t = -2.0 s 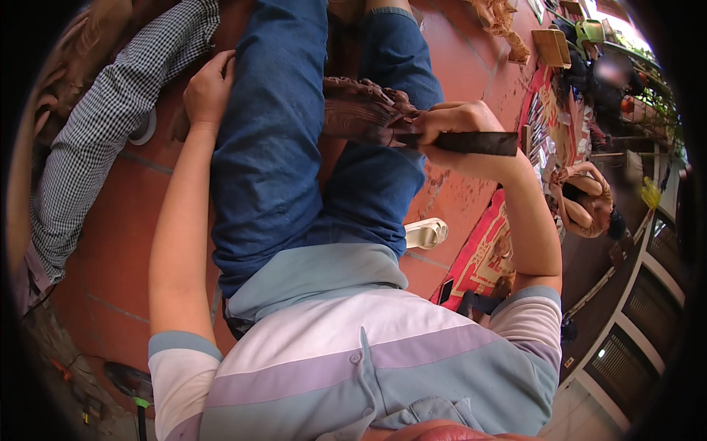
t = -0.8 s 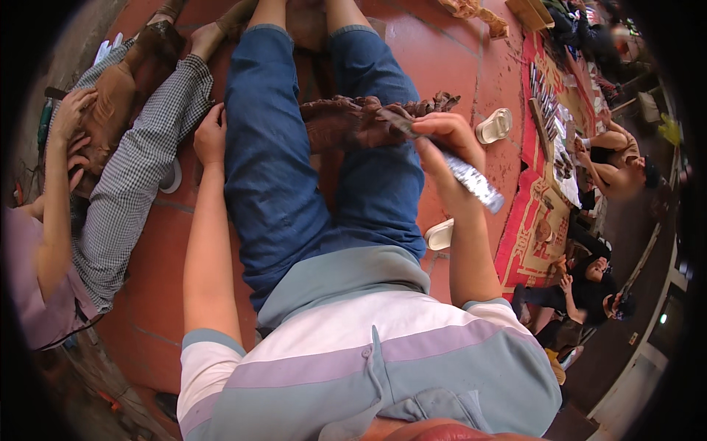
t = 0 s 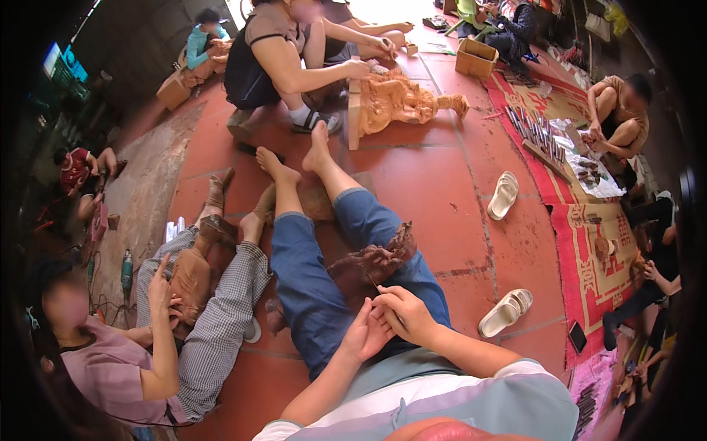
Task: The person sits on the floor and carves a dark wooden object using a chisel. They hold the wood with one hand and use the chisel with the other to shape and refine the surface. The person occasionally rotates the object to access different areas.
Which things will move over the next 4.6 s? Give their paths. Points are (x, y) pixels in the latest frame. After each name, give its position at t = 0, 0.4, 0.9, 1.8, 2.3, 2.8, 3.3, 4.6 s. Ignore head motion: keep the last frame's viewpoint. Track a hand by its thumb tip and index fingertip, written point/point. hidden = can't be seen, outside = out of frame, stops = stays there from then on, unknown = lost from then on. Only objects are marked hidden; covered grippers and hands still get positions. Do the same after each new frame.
left hand: (364, 298)/(392, 297) (367, 284)/(391, 277) (356, 282)/(378, 282) (364, 286)/(385, 287) (366, 280)/(389, 280) (363, 283)/(382, 282) (361, 282)/(379, 286) (361, 286)/(376, 288)
right hand: (386, 308)/(379, 298) (386, 316)/(381, 309) (387, 310)/(383, 306) (391, 312)/(389, 309) (394, 306)/(392, 302) (390, 311)/(389, 307) (386, 315)/(384, 311) (385, 322)/(385, 317)

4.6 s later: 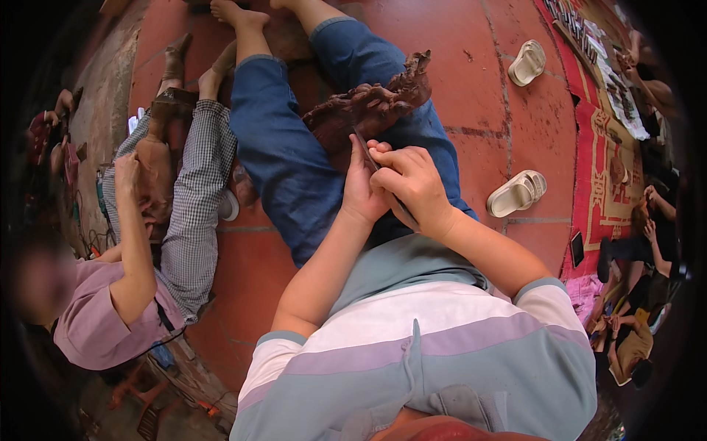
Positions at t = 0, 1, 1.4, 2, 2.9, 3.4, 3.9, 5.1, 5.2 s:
flat metal chisel: (381, 179) (506, 131) (454, 103) (401, 90) (429, 72) (523, 104) (507, 96) (360, 62) (358, 48)
left hand: (348, 137)/(368, 140) (342, 163)/(361, 125) (383, 187)/(383, 156) (452, 168)/(392, 111) (431, 167)/(388, 115) (385, 166)/(368, 117) (362, 164)/(364, 152) (338, 133)/(341, 119) (336, 133)/(339, 119)
right hand: (381, 186)/(381, 180) (508, 135)/(502, 126) (417, 114)/(436, 106) (390, 110)/(395, 98) (404, 91)/(412, 86) (533, 91)/(507, 82) (483, 92)/(484, 77) (374, 97)/(368, 89) (369, 89)/(364, 82)

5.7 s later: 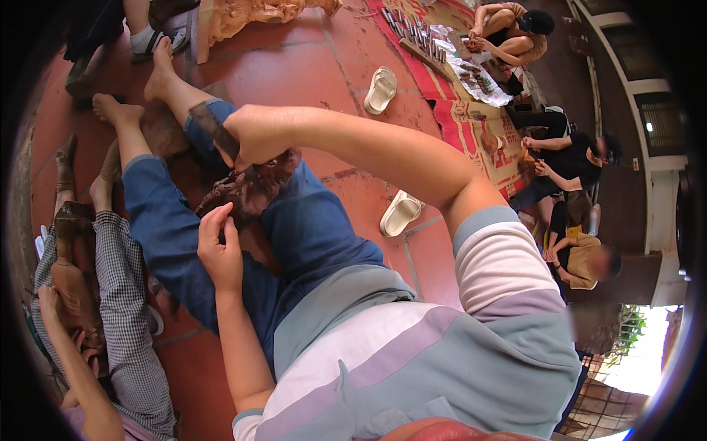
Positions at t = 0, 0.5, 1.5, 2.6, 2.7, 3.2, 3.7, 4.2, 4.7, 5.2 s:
flat metal chisel: (224, 140) (310, 78) (385, 120) (411, 105) (397, 115) (356, 102) (330, 66) (307, 77) (323, 63) (314, 62)
dark carved wooden statue: (235, 198) (235, 198) (235, 198) (232, 197) (231, 191) (241, 187) (241, 187) (240, 188) (243, 184) (244, 183)
left hand: (227, 219)/(228, 205) (252, 219)/(236, 194) (246, 225)/(228, 202) (273, 174)/(262, 131) (266, 172)/(257, 125) (285, 168)/(270, 125) (288, 166)/(272, 126) stops
right hand: (245, 174)/(237, 169) (290, 104)/(284, 95) (359, 125)/(354, 116) (350, 109)/(359, 99) (345, 117)/(352, 107) (306, 120)/(311, 113) (294, 103)/(301, 98) (282, 114)/(288, 104) (297, 93)/(306, 86) (289, 99)/(296, 90)

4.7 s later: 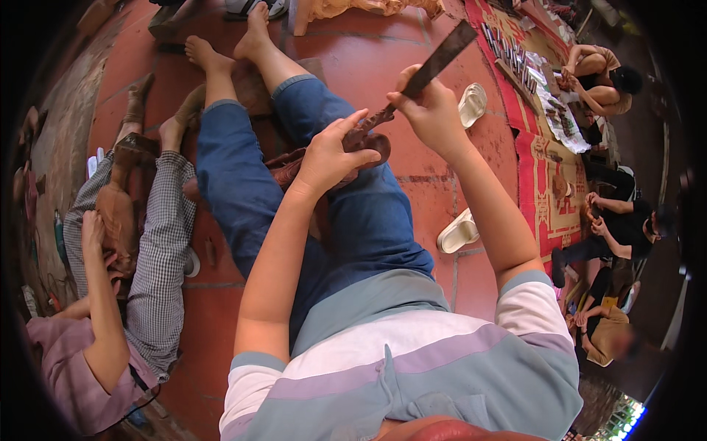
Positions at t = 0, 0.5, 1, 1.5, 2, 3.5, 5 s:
flat metal chisel: (429, 68) (420, 65) (455, 47) (425, 49) (414, 51) (427, 80) (428, 52)
right hand: (398, 90)/(407, 86) (389, 93)/(398, 88) (408, 75)/(416, 70) (389, 88)/(398, 82) (387, 86)/(395, 79) (384, 104)/(394, 104) (386, 88)/(390, 85)

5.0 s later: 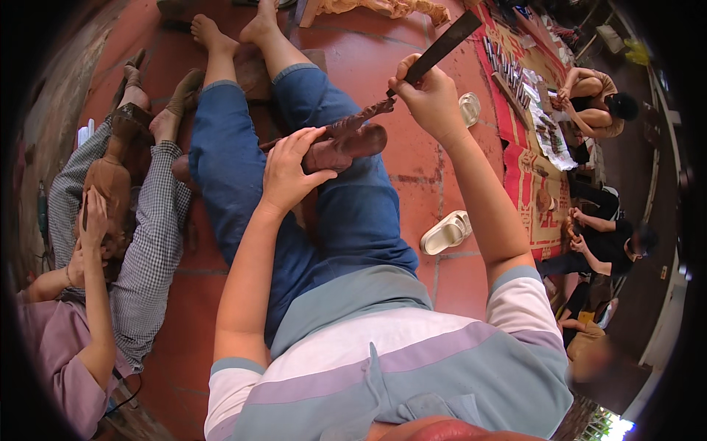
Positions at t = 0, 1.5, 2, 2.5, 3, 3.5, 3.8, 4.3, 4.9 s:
flat metal chisel: (433, 55) (389, 47) (431, 67) (417, 70) (426, 66) (445, 65) (437, 86) (415, 77) (413, 80)
left hand: (329, 174)/(320, 128) (329, 175)/(320, 130) (323, 175)/(314, 130) (323, 175)/(313, 130) (325, 175)/(316, 129) (327, 173)/(317, 129) (326, 174)/(317, 130) (314, 173)/(303, 130) (304, 172)/(293, 129)
right hand: (389, 84)/(392, 82) (375, 85)/(377, 83) (385, 89)/(395, 89) (377, 94)/(385, 92) (380, 91)/(386, 91) (403, 78)/(409, 81) (389, 93)/(397, 96) (376, 93)/(384, 93) (377, 90)/(383, 92)

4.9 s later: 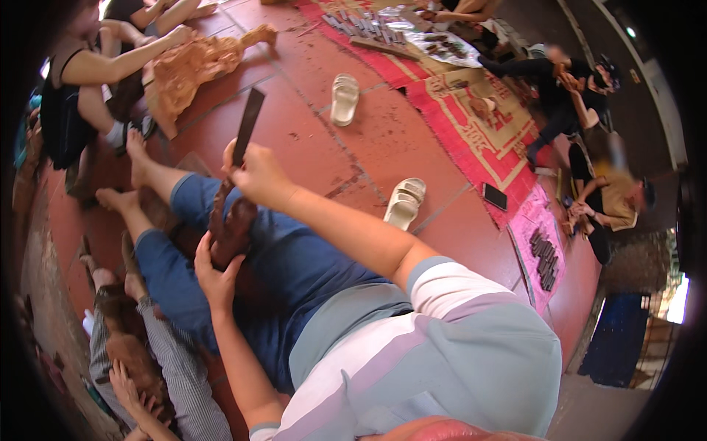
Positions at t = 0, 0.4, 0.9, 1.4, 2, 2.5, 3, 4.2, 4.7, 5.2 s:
flat metal chisel: (244, 135) (248, 127) (297, 131) (270, 135) (259, 124) (260, 118) (245, 120) (242, 119) (242, 118) (265, 104)
right hand: (224, 169)/(229, 166) (225, 166)/(232, 164) (247, 154)/(255, 156) (238, 167)/(245, 165) (236, 162)/(241, 157) (235, 159)/(239, 157) (231, 162)/(237, 157) (232, 161)/(234, 157) (230, 162)/(234, 158) (236, 142)/(238, 136)

